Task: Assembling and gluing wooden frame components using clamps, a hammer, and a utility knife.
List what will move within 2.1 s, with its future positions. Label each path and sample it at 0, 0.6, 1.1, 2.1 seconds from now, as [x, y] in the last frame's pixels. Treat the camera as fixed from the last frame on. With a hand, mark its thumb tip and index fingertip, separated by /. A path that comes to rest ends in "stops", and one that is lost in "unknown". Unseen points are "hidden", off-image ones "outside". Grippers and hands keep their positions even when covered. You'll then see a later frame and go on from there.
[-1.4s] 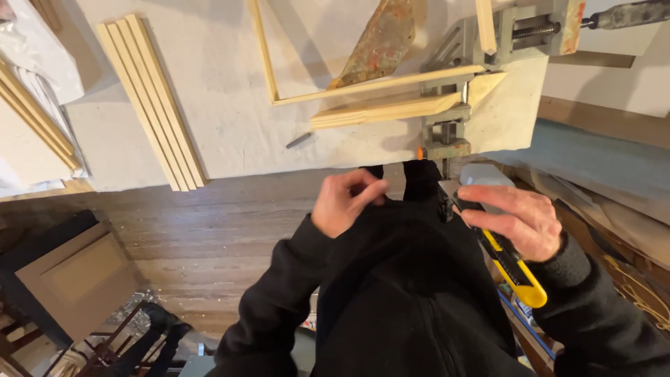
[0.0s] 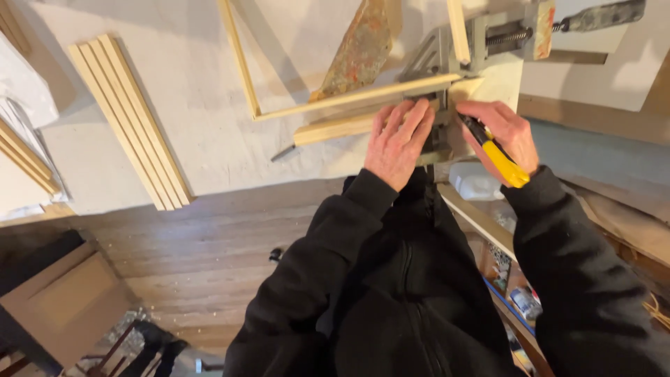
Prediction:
yellow and black utility knife: [494, 152] [514, 127] [506, 131] [551, 141]
right hand: [466, 119]/[468, 103] [476, 103]/[479, 86] [468, 110]/[471, 93] [488, 133]/[487, 119]

